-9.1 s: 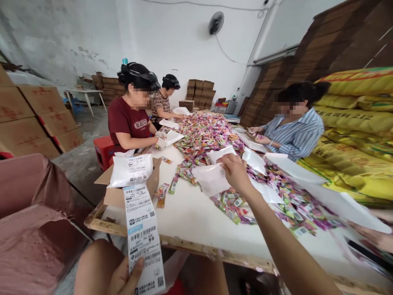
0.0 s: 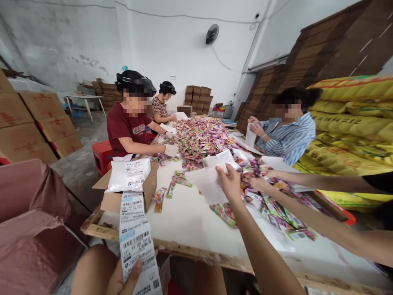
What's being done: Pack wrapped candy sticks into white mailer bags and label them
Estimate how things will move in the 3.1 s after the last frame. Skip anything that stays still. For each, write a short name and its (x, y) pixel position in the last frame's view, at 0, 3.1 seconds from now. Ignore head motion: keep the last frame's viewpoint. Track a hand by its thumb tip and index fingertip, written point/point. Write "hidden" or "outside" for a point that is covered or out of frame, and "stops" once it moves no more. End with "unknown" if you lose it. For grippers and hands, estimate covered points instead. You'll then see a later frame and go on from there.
strip of shipping labels: (137, 244) (141, 231)
white mailer bag: (208, 184) (181, 213)
white mailer bag: (221, 160) (218, 224)
left hand: (141, 256)/(145, 246) (154, 261)/(153, 257)
right hand: (213, 169)/(212, 170) (218, 239)/(217, 237)

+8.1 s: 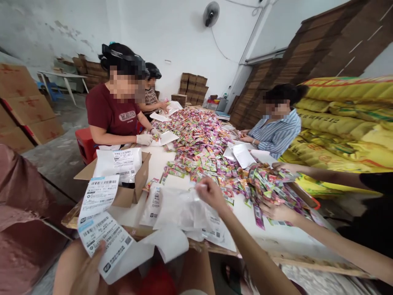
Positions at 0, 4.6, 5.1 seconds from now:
white mailer bag: (181, 209) (117, 166) (117, 166)
white mailer bag: hidden (187, 201) (209, 196)
right hand: (201, 185)/(202, 185) (197, 212)/(200, 219) (219, 216)/(212, 208)

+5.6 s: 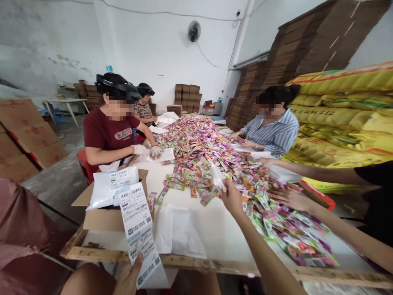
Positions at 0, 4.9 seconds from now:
strip of shipping labels: (140, 234) (113, 250)
left hand: (144, 248)/(147, 250) (124, 270)/(124, 254)
right hand: (224, 193)/(220, 186) (209, 243)/(209, 224)

